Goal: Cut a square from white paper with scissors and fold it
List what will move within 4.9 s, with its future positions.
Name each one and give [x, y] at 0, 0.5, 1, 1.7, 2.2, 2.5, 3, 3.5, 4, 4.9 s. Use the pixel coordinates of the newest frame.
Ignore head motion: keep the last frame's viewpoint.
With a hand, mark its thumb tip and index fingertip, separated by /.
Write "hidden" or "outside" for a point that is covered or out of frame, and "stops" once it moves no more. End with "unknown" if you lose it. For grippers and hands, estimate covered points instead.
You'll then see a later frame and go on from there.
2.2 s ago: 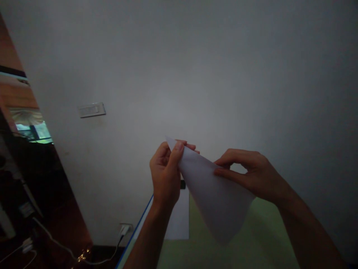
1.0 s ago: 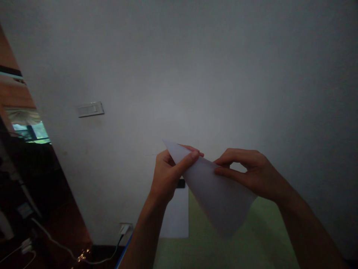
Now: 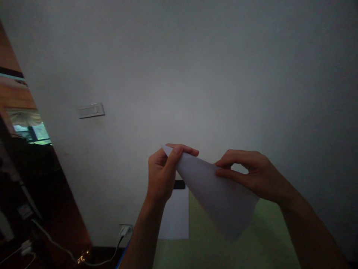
folded white paper sheet: [218, 193] [222, 194] [227, 199] [228, 200] [226, 197] [230, 201] [229, 203] [226, 195] [214, 191] [216, 190]
left hand: [182, 146]/[190, 152] [175, 143]/[187, 155] [177, 142]/[174, 164] [184, 146]/[184, 155] [167, 147]/[181, 153] [166, 141]/[179, 146] [169, 143]/[179, 148] [191, 152]/[190, 154] [177, 150]/[177, 151] [173, 148]/[173, 149]
right hand: [218, 173]/[216, 172] [219, 175]/[217, 174] [218, 174]/[219, 175] [221, 172]/[219, 174] [221, 174]/[220, 176] [220, 173]/[220, 175] [221, 173]/[223, 177] [223, 173]/[222, 175] [224, 176]/[217, 171] [227, 170]/[216, 162]

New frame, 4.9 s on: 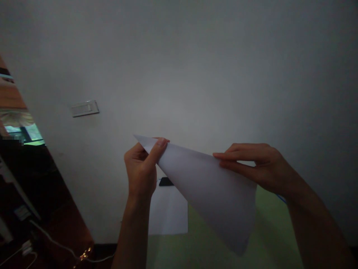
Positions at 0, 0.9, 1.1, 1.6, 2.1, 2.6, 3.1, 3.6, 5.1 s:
folded white paper sheet: [211, 187] [224, 187] [233, 193] [235, 193] [230, 181] [239, 187] [231, 180] [231, 184] [218, 218]
left hand: [165, 142]/[165, 143] [164, 141]/[163, 156] [161, 141]/[162, 150] [151, 138]/[159, 145] [184, 151]/[185, 150] [177, 146]/[182, 165] [189, 158]/[191, 160] [183, 152]/[184, 167] [197, 192]/[192, 205]
right hand: [224, 165]/[211, 156] [233, 162]/[222, 154] [237, 161]/[225, 154] [238, 161]/[229, 154] [240, 157]/[232, 149] [242, 154]/[235, 147] [241, 154]/[235, 147] [238, 153]/[232, 146] [220, 190]/[217, 186]

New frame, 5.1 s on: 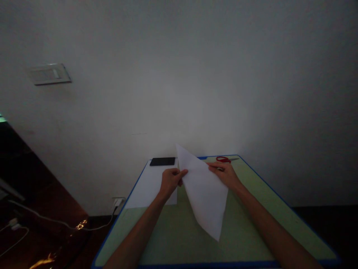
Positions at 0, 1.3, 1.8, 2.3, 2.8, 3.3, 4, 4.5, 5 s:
folded white paper sheet: [205, 191] [199, 184] [201, 183] [201, 179] [203, 177] [205, 176] [207, 168] stops
left hand: [187, 169]/[182, 181] [191, 176]/[193, 174] [188, 171]/[188, 181] [192, 176]/[194, 179] [193, 177]/[191, 185] [194, 178]/[189, 185] [191, 177]/[188, 182] [189, 176]/[184, 184] [193, 184]/[187, 188]
right hand: [209, 168]/[206, 164] [210, 165]/[208, 161] [212, 164]/[210, 159] [213, 163]/[212, 158] [215, 161]/[214, 157] [217, 160]/[217, 156] [223, 157]/[223, 153] stops

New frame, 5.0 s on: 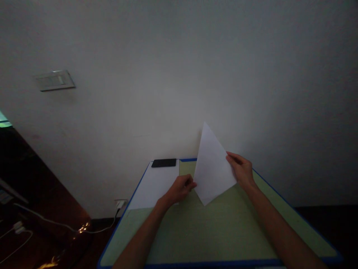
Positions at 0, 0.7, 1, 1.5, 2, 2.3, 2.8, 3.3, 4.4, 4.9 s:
folded white paper sheet: [212, 167] [212, 190] [211, 195] [196, 175] [194, 162] [206, 175] [210, 194] [209, 194] [213, 203] [221, 201]
left hand: [197, 184]/[191, 188] [191, 171]/[190, 176] [190, 172]/[188, 176] [177, 166]/[168, 165] [163, 159]/[162, 161] [168, 153]/[165, 147] [210, 177]/[209, 182] [211, 180]/[210, 185] [209, 181]/[214, 182] [201, 181]/[206, 183]
right hand: [227, 157]/[226, 153] [216, 166]/[213, 163] [213, 170]/[210, 168] [201, 183]/[199, 168] [211, 165]/[210, 164] [222, 161]/[218, 162] [222, 172]/[219, 167] [215, 176]/[215, 179] [220, 177]/[221, 180] [226, 174]/[227, 177]

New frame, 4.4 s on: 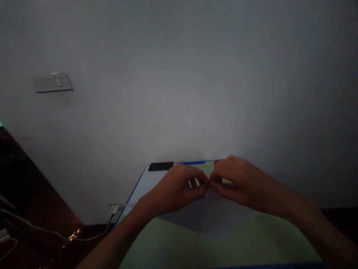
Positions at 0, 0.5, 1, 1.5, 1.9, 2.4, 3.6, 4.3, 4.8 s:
folded white paper sheet: [207, 213] [215, 211] [221, 199] [246, 186] [234, 196] [218, 217] [190, 198] [190, 196] [187, 200]
left hand: [204, 189]/[208, 190] [195, 190]/[200, 192] [173, 186]/[176, 189] [146, 166]/[149, 167] [195, 183]/[196, 171] [212, 189]/[209, 192] [182, 187]/[180, 183] stops
right hand: [214, 185]/[215, 188] [220, 183]/[221, 186] [245, 174]/[246, 176] [264, 164]/[262, 166] [240, 178]/[241, 179] [221, 184]/[222, 185] [219, 170]/[217, 168] [206, 181]/[202, 175] [217, 171]/[216, 166]

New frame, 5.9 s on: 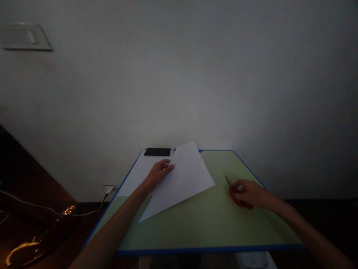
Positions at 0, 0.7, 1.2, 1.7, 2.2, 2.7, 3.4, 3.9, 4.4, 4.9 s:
folded white paper sheet: [180, 178] [163, 156] [168, 158] [175, 162] stops
red-handled scissors: [235, 191] [196, 181] [196, 182] [198, 183] [196, 184] stops
left hand: [175, 165]/[174, 164] [151, 151]/[148, 149] [157, 152]/[155, 149] [163, 155]/[161, 152] stops
right hand: [234, 196]/[231, 192] [199, 190]/[192, 178] [195, 187]/[189, 179] [194, 188]/[189, 181] [193, 189]/[188, 182] [193, 189]/[188, 182] [193, 189]/[188, 182] [193, 189]/[188, 182] [193, 189]/[187, 183] [193, 186]/[188, 184]

